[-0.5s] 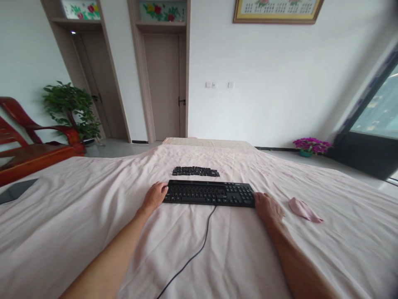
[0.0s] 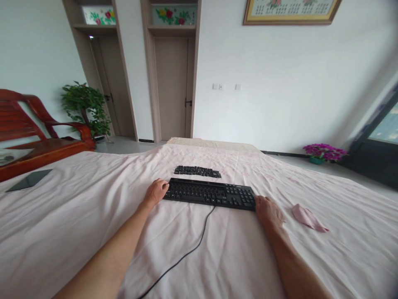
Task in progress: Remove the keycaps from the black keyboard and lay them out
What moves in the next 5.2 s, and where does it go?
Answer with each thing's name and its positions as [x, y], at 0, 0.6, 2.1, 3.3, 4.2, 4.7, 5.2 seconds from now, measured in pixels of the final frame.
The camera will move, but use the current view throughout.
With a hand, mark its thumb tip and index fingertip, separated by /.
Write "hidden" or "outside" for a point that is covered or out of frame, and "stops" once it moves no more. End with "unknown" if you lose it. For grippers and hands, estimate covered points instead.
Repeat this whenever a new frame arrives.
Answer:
left hand: [168, 184]/[169, 185] [168, 185]/[170, 185] [168, 183]/[171, 179] [163, 181]/[168, 176] [161, 179]/[166, 179] [160, 186]/[166, 183] [166, 189]/[168, 186]

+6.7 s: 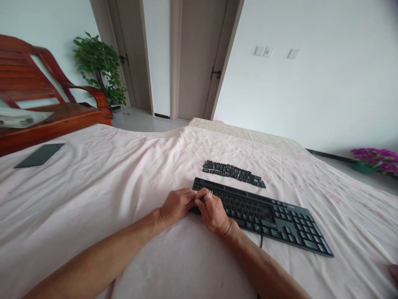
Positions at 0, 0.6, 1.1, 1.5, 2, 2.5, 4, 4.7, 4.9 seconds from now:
wire keycap puller: [208, 195] [211, 194] [226, 184] [233, 183] [233, 183] [232, 183] [223, 192] [229, 187] [234, 184]
wide black keycap: hidden [195, 189] [198, 180] [204, 171] [207, 173] stops
left hand: [201, 202]/[200, 201] [197, 192]/[198, 185] [201, 184]/[200, 177] [201, 171]/[203, 168] [203, 173]/[205, 171] [204, 172]/[205, 171] [211, 203]/[206, 205] [208, 201]/[214, 189] [207, 199]/[212, 186]
right hand: [199, 200]/[198, 202] [205, 191]/[199, 191] [221, 181]/[216, 180] [228, 180]/[223, 180] [227, 180]/[222, 180] [226, 181]/[222, 180] [214, 197]/[209, 204] [227, 187]/[219, 187] [229, 184]/[221, 184]

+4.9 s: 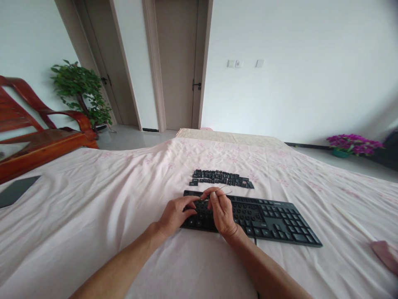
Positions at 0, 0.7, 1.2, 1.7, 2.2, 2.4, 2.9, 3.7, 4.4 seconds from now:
wire keycap puller: [218, 192] [227, 198] [227, 199] [228, 200] [225, 201] [221, 205] [216, 205] [223, 209] [218, 208]
small black keycap: [197, 205] [201, 177] [202, 180] [201, 181] [201, 181] [201, 183] [197, 183] stops
left hand: [196, 211]/[199, 197] [201, 179]/[205, 174] [201, 181]/[205, 177] [202, 181]/[205, 179] [202, 179]/[205, 177] [201, 182]/[205, 180] [202, 217]/[203, 216] [208, 217]/[204, 221] [204, 220]/[203, 217]
right hand: [213, 193]/[206, 193] [220, 199]/[212, 200] [219, 200]/[211, 201] [219, 201]/[213, 197] [216, 203]/[207, 204] [211, 208]/[202, 213] [206, 210]/[200, 218] [212, 211]/[206, 220] [216, 208]/[207, 208]

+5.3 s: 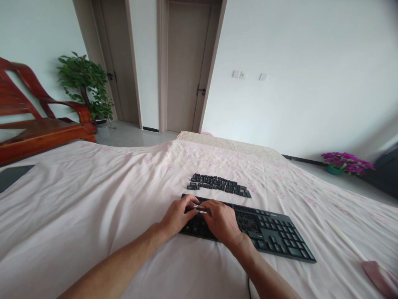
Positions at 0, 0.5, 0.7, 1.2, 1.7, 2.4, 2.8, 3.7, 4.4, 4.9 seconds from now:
wire keycap puller: [200, 208] [205, 189] [202, 185] [199, 183] [208, 193] [204, 217] [202, 220] [204, 217] [204, 201] [202, 184]
small black keycap: [198, 208] [204, 195] [205, 189] [201, 189] stops
small black keycap: hidden hidden hidden hidden hidden hidden hidden hidden [202, 207] [207, 189]
left hand: [198, 211]/[199, 203] [191, 202]/[194, 191] [185, 199]/[189, 188] [185, 199]/[190, 193] [187, 201]/[193, 199] [197, 213]/[201, 213] [201, 221]/[204, 220] [203, 219]/[206, 216] [198, 211]/[198, 193] [196, 211]/[203, 202]
right hand: [203, 210]/[200, 210] [207, 196]/[206, 195] [209, 189]/[207, 189] [204, 189]/[204, 188] [211, 182]/[203, 190] [204, 216]/[205, 219] [202, 217]/[204, 220] [211, 216]/[207, 220] [207, 205]/[206, 205] [210, 189]/[208, 189]

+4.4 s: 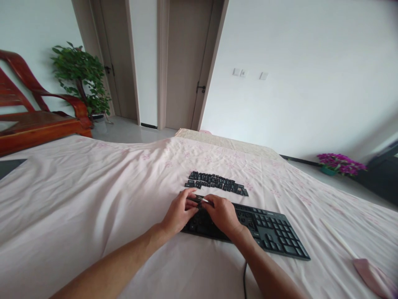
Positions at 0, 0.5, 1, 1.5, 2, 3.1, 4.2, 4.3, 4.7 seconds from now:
wire keycap puller: [201, 199] [200, 181] [202, 182] [216, 195] [208, 220] [207, 218] [207, 209] [209, 203] [207, 182]
small black keycap: [200, 204] [205, 187] stops
small black keycap: hidden hidden hidden hidden hidden hidden [205, 210] [207, 207] [209, 187]
left hand: [196, 209]/[196, 191] [194, 208]/[200, 200] [194, 208]/[201, 200] [195, 209]/[201, 203] [196, 215]/[204, 209] [211, 223]/[206, 224] [202, 210]/[202, 195] [201, 208]/[200, 192] [199, 208]/[203, 197]
right hand: [205, 203]/[203, 203] [208, 187]/[206, 187] [207, 187]/[206, 187] [216, 185]/[209, 194] [208, 219]/[207, 219] [205, 217]/[205, 222] [207, 210]/[206, 210] [210, 205]/[209, 205] [213, 187]/[212, 188]

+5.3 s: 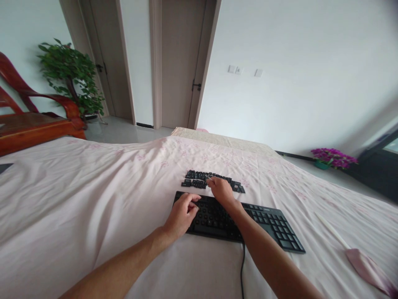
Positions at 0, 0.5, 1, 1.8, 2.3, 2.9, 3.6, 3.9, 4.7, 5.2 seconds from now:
wire keycap puller: [206, 179] [212, 209] [213, 215] [212, 220] [213, 217] [230, 206] [236, 233] [223, 205] [210, 183] [210, 182]
small black keycap: hidden hidden hidden hidden hidden [217, 204] [211, 211] [215, 202] [210, 187] [209, 187]
left hand: [195, 208]/[201, 199] [197, 211]/[204, 205] [201, 219]/[209, 216] [213, 224]/[210, 223] [209, 218]/[212, 214] [208, 217]/[211, 204] [213, 214]/[212, 212] [211, 209]/[208, 201] [203, 211]/[207, 199] [203, 211]/[207, 201]
right hand: [210, 179]/[209, 185] [216, 208]/[216, 208] [215, 214]/[213, 219] [215, 219]/[212, 224] [219, 220]/[213, 221] [235, 202]/[228, 204] [220, 219]/[210, 220] [219, 204]/[215, 203] [213, 185]/[211, 186] [212, 184]/[212, 185]

